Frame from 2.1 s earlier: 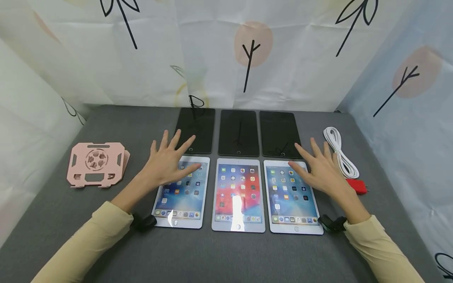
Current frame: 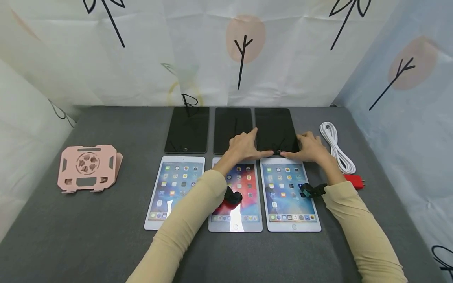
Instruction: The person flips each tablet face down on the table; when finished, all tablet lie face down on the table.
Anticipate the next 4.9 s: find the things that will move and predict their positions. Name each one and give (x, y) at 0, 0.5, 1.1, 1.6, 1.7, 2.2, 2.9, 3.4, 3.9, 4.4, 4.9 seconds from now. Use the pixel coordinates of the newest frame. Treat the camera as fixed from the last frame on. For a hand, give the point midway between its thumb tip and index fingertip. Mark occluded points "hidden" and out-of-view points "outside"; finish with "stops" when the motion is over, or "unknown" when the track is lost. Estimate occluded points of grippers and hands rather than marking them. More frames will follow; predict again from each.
black tablet with gray back: (275, 131) (275, 131) (275, 131) (274, 131) (274, 131) (276, 129) (279, 126) (280, 123) (279, 121) stops
left hand: (264, 139) (263, 141) (263, 142) (263, 142) (263, 142) (263, 142) (266, 143) (267, 143) (270, 143) (270, 143) (273, 129)
right hand: (291, 144) (290, 144) (291, 144) (289, 143) (289, 142) (291, 140) (294, 134) (293, 130) (291, 126) (289, 125) (286, 124)

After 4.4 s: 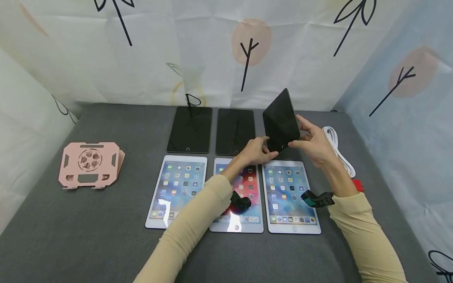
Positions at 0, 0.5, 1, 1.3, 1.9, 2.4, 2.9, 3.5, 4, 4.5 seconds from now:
black tablet with gray back: (281, 123) (280, 121) (273, 120) (270, 119) (267, 119) (265, 120) (261, 121) (266, 126) (273, 131) (279, 134)
left hand: (273, 145) (276, 132) (277, 123) (276, 120) (270, 121) (268, 122) (261, 122) (256, 128) (260, 137) (265, 142)
right hand: (292, 128) (289, 127) (277, 127) (267, 143) (268, 147) (268, 145) (268, 145) (274, 146) (285, 145) (292, 145)

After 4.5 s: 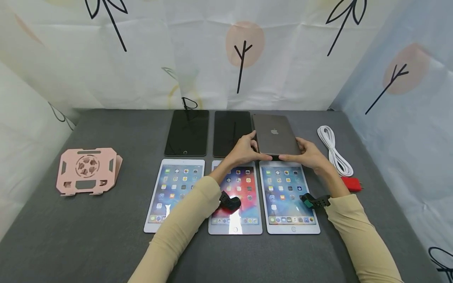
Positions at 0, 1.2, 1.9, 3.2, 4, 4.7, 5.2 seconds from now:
left hand: (262, 143) (263, 144) (264, 144) (238, 143) (212, 144) (215, 146) (216, 147)
right hand: (289, 145) (290, 148) (289, 144) (261, 144) (249, 149) stops

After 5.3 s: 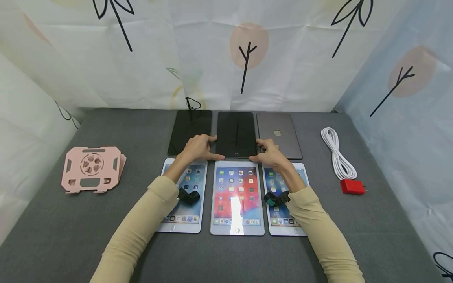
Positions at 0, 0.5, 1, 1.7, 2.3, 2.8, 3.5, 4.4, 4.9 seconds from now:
black tablet with gray back: (236, 135) (237, 134) (238, 133) (250, 131) (255, 128) (258, 125) (258, 124) (254, 122) (246, 122)
left hand: (219, 147) (219, 146) (219, 146) (231, 147) (240, 148) (247, 149) (251, 148) (251, 124) (246, 125)
right hand: (253, 148) (255, 146) (255, 146) (267, 142) (269, 135) (269, 131) (266, 128) (255, 130) (248, 144)

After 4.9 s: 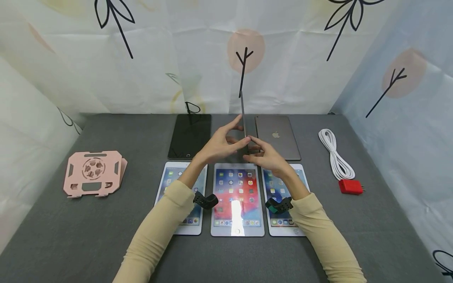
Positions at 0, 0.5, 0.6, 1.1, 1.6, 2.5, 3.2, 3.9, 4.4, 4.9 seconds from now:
black tablet with gray back: (244, 124) (239, 125) (238, 125) (233, 129) (233, 133) (236, 135) stops
left hand: (244, 128) (236, 129) (233, 129) (221, 133) (218, 139) (221, 142) (220, 145) (219, 145) (220, 146) (204, 145)
right hand: (246, 146) (244, 149) (244, 149) (246, 151) (249, 149) (251, 151) (251, 152) (251, 152) (245, 150) (226, 147)

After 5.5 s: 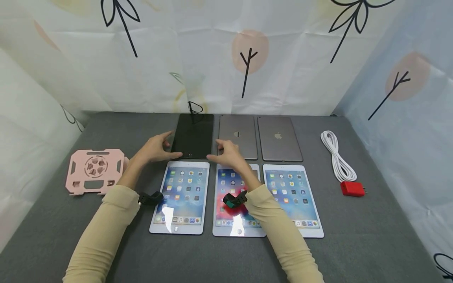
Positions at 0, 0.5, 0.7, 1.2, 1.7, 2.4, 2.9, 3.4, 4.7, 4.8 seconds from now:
black tablet with gray back: (193, 136) (193, 136) (193, 136) (193, 134) (195, 134) (207, 131) (221, 128) (225, 126) (217, 122) (216, 122)
left hand: (174, 143) (177, 149) (177, 148) (175, 141) (177, 142) (189, 141) (205, 141) (213, 146) (212, 146) (209, 144)
right hand: (210, 148) (205, 150) (205, 150) (207, 150) (210, 145) (221, 141) (233, 132) (234, 129) (213, 126) (212, 126)

